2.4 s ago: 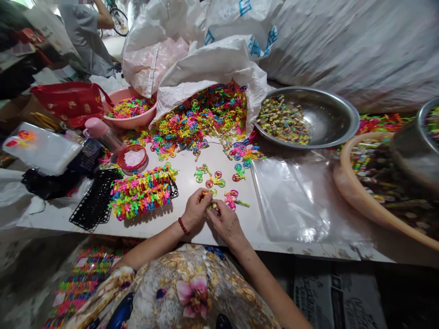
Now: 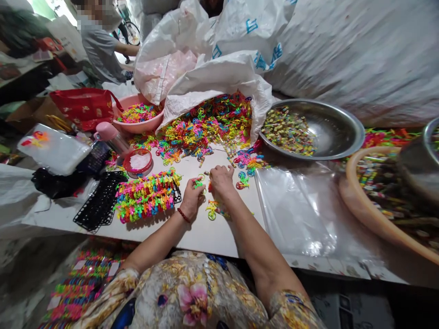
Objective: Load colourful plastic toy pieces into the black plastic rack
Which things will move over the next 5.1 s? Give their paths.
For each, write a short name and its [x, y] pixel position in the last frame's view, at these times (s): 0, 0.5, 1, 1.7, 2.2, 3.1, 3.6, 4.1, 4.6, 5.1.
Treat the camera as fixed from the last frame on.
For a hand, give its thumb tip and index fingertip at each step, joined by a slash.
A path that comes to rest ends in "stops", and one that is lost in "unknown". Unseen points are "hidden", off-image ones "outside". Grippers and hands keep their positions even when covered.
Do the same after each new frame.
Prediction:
green plastic toy bicycle: [199, 185] [200, 199] [208, 204] [209, 205] [210, 205] [205, 207] [202, 208] [175, 199] [174, 200] [178, 198]
left hand: [207, 184]/[201, 181] [200, 185]/[201, 192] [208, 192]/[207, 200] stops
right hand: [212, 174]/[210, 176] [212, 200]/[210, 199] [212, 205]/[211, 204] stops

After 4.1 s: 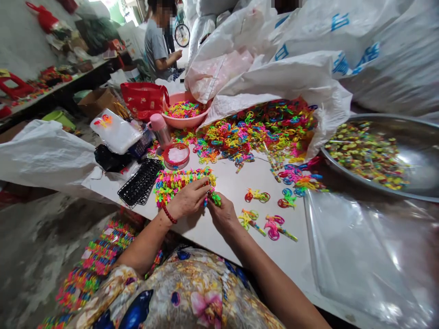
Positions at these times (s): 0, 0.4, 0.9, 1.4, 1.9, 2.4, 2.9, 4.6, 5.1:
yellow plastic toy bicycle: [248, 219] [248, 219] [248, 219] [248, 219] [248, 219] [242, 216] [219, 199] [214, 204] hidden
left hand: [206, 195]/[214, 189] [206, 196]/[213, 187] [206, 196]/[214, 186] [213, 203]/[221, 188] [212, 204]/[218, 192] [213, 206]/[221, 195] [214, 205]/[223, 189] [214, 209]/[225, 193] [173, 170]/[171, 165]

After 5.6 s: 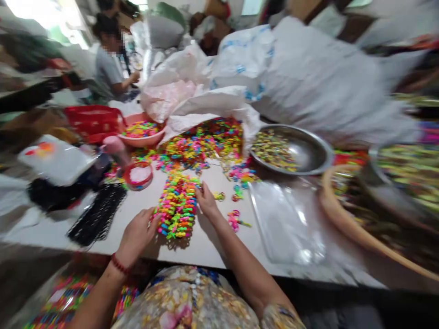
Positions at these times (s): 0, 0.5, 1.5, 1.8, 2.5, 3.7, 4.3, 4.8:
black rack filled with colourful toys: [178, 208] [185, 206] [189, 209] stops
clear plastic bag: hidden [286, 222] [284, 226] [297, 231] [290, 225] [291, 236] [296, 247] [265, 238]
left hand: [160, 217]/[159, 212] [178, 224]/[177, 214] [280, 273]/[267, 266] [311, 278]/[288, 266] [290, 229]/[290, 237] [253, 227]/[237, 216] [266, 239]/[258, 235] unknown
right hand: [196, 189]/[200, 182] [293, 230]/[306, 227] [318, 230]/[310, 233] [349, 218]/[338, 219] [325, 201]/[312, 202] [372, 244]/[374, 255] [388, 250]/[397, 262] [265, 245]/[283, 230]

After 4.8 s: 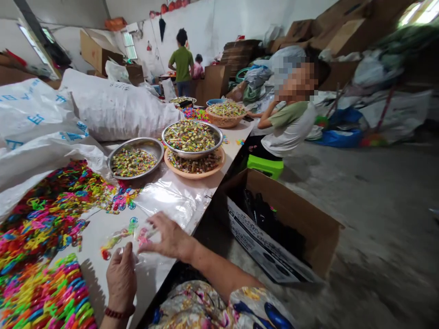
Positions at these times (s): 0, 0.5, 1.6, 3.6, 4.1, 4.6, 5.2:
black rack filled with colourful toys: [48, 300] [48, 300] [48, 300] [54, 305] [65, 317] [76, 328] outside
clear plastic bag: [137, 243] [144, 245] [77, 257] [64, 283] [73, 293] [83, 303] [71, 312]
right hand: [140, 248]/[145, 222] [162, 225]/[157, 224] [90, 219]/[98, 213] [69, 256]/[83, 258] unknown

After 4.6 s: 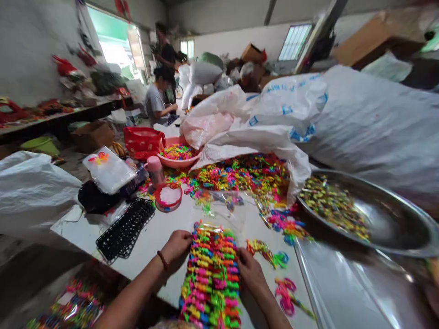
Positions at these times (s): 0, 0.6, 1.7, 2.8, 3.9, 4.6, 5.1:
black rack filled with colourful toys: [212, 277] [211, 279] [215, 280] [214, 277] [216, 251] [218, 267] [221, 282]
clear plastic bag: [215, 260] [215, 261] [220, 263] [219, 259] [222, 243] [225, 257] [227, 269]
small white paper label: hidden hidden hidden [214, 278] [205, 258] hidden hidden
left hand: [196, 238]/[196, 246] [194, 233]/[193, 239] [175, 194]/[173, 189] [215, 265]/[216, 266] [207, 247]/[202, 246] unknown
right hand: [231, 254]/[232, 259] [238, 249]/[236, 259] [252, 306]/[249, 290] [238, 260]/[233, 257] [227, 265]/[227, 268] unknown

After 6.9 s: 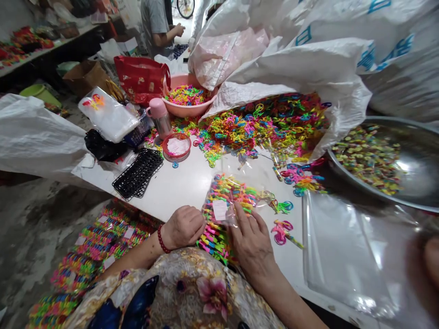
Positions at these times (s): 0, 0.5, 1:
black rack filled with colourful toys: [226, 219] [223, 224] [224, 230]
clear plastic bag: [231, 206] [226, 212] [227, 223]
left hand: [205, 223]/[201, 229] [199, 238]/[195, 243] [191, 271]/[179, 265]
right hand: [232, 227]/[229, 211] [247, 250]/[236, 243] [238, 277]/[232, 279]

